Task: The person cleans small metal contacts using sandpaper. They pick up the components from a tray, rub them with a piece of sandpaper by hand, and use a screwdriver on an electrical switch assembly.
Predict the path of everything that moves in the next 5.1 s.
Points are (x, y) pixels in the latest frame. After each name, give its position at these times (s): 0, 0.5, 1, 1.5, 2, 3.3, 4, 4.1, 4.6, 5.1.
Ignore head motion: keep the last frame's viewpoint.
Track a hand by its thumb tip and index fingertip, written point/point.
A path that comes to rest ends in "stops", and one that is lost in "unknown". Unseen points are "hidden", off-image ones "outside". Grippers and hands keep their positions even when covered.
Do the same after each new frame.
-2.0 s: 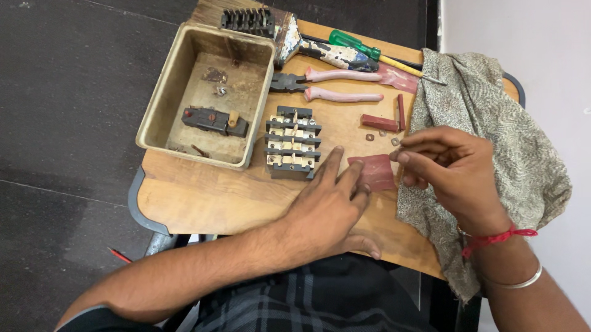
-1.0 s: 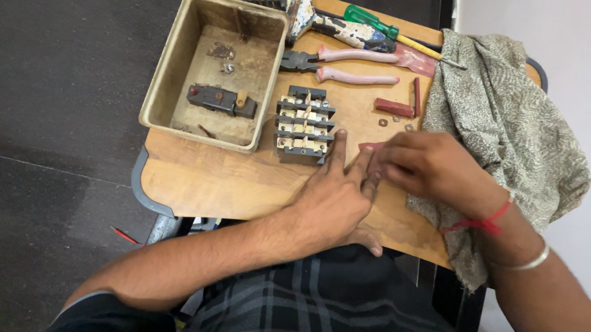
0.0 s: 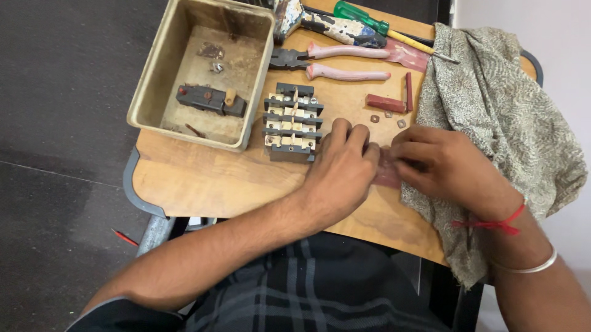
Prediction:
left hand: (362, 170)/(368, 152) (382, 181)/(371, 149) (380, 181)/(368, 150) stops
right hand: (399, 167)/(396, 158) (391, 172)/(384, 160) (402, 178)/(382, 163) (399, 177)/(385, 165) (392, 177)/(384, 163) (409, 186)/(389, 169) (408, 181)/(388, 168) (417, 186)/(393, 171) (397, 171)/(386, 157) (465, 165)/(456, 162)

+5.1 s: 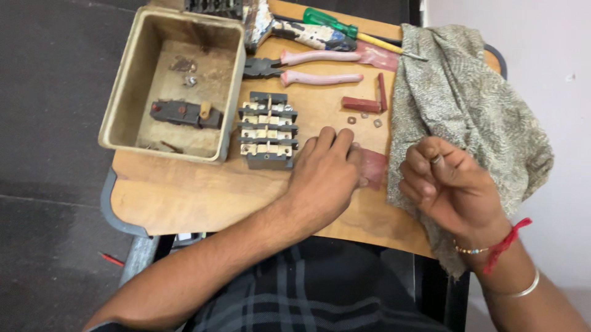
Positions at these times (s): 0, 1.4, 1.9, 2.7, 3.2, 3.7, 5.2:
small metal contact: (435, 159) hidden hidden hidden hidden hidden (422, 164)
left hand: (365, 186)/(352, 159) (360, 179)/(354, 164) (362, 183)/(352, 168) (362, 184)/(355, 165) (364, 184)/(355, 166) (360, 181)/(352, 168) (354, 178)/(352, 166)
right hand: (444, 162)/(436, 160) (377, 179)/(373, 163) (379, 183)/(373, 167) (395, 197)/(374, 173) (381, 185)/(372, 171) (395, 189)/(378, 172) (432, 165)/(424, 162)

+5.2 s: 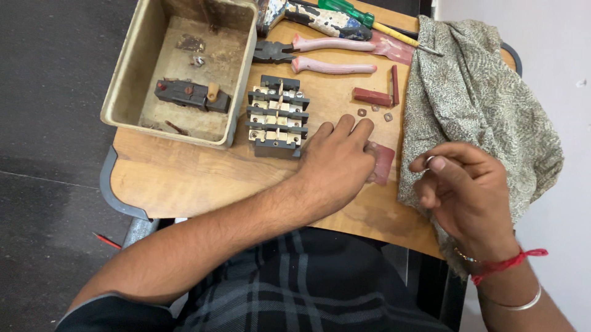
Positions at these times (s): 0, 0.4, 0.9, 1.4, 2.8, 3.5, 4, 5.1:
left hand: (358, 172)/(356, 159) (357, 169)/(357, 157) (356, 167)/(357, 154) (370, 181)/(364, 156) (368, 179)/(361, 162) (366, 180)/(374, 163) (377, 184)/(376, 164) (377, 181)/(378, 159)
right hand: (440, 162)/(432, 158) (432, 174)/(432, 157) (432, 173)/(430, 163) (391, 171)/(396, 154) (386, 158)/(413, 149) (388, 175)/(415, 160) (384, 163)/(413, 150) (387, 161)/(413, 153)

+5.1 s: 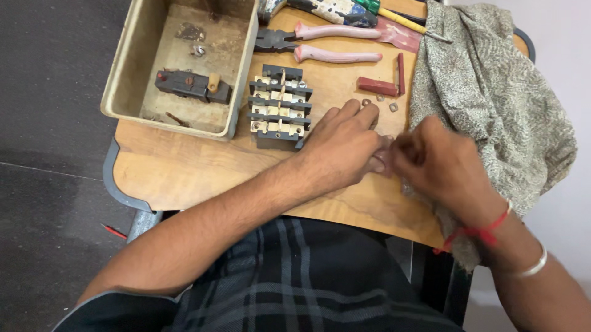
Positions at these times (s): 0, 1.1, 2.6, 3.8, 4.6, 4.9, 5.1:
right hand: (393, 153)/(420, 146) (399, 181)/(389, 170) (417, 166)/(419, 160) (400, 181)/(407, 180) (388, 174)/(398, 169) (390, 172)/(399, 166) (384, 178)/(403, 183)

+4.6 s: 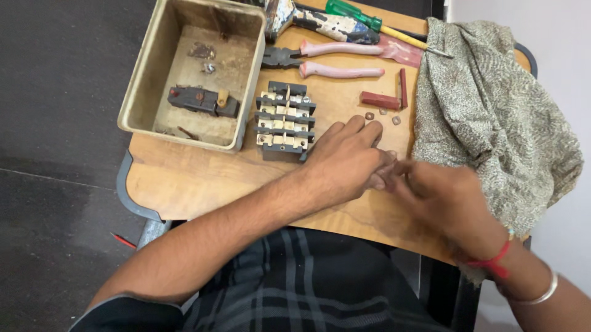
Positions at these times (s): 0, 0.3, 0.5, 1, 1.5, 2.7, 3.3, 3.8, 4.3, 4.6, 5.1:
reddish sandpaper piece: (389, 172) (389, 171) (390, 168) (386, 171) (389, 172) (417, 174) (413, 180) (408, 179) (411, 175) (414, 174) (409, 176)
small metal contact: hidden hidden hidden hidden (462, 148) (468, 177) (437, 177) (439, 178) (446, 176) (468, 177) (477, 172)
left hand: (382, 190)/(390, 163) (380, 189)/(386, 162) (380, 188)/(387, 167) (380, 186)/(384, 164) (382, 189)/(389, 162) (422, 165)/(421, 154) (431, 168)/(433, 172) (426, 176)/(432, 171) (427, 174)/(428, 164) (422, 164)/(427, 160) (417, 160)/(421, 149)
right hand: (390, 182)/(400, 177) (393, 180)/(402, 174) (387, 185)/(406, 190) (394, 175)/(410, 177) (470, 155)/(469, 145) (475, 166)/(513, 162) (441, 176)/(468, 174) (438, 180)/(525, 175) (451, 178)/(522, 179) (474, 172)/(499, 164) (482, 176)/(499, 168)

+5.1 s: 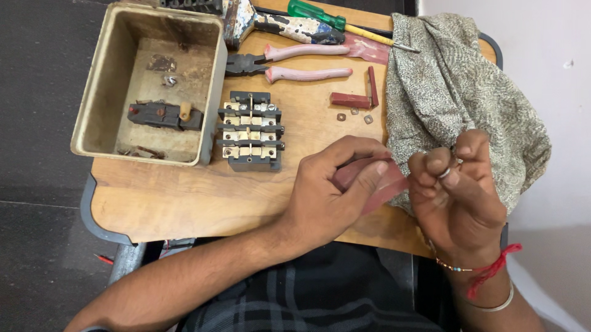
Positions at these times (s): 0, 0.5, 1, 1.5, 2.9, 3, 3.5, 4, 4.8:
reddish sandpaper piece: (375, 182) (371, 174) (375, 184) (376, 175) (389, 141) (385, 139) (372, 160) (376, 164) (372, 181)
small metal contact: (444, 172) (420, 175) (395, 179) (419, 171) (386, 153) (380, 149) hidden hidden hidden
left hand: (381, 166)/(386, 153) (379, 165)/(385, 156) (382, 178)/(393, 169) (375, 165)/(385, 153) (364, 118)/(420, 115) (352, 118)/(417, 114) (350, 119)/(397, 137) (366, 123)/(432, 124) (366, 123)/(433, 132)
right hand: (449, 176)/(466, 167) (407, 176)/(427, 166) (398, 187)/(464, 195) (420, 172)/(459, 165) (384, 157)/(430, 161) (382, 157)/(435, 167) (372, 174)/(415, 195) (373, 191)/(381, 194) (418, 177)/(427, 209)

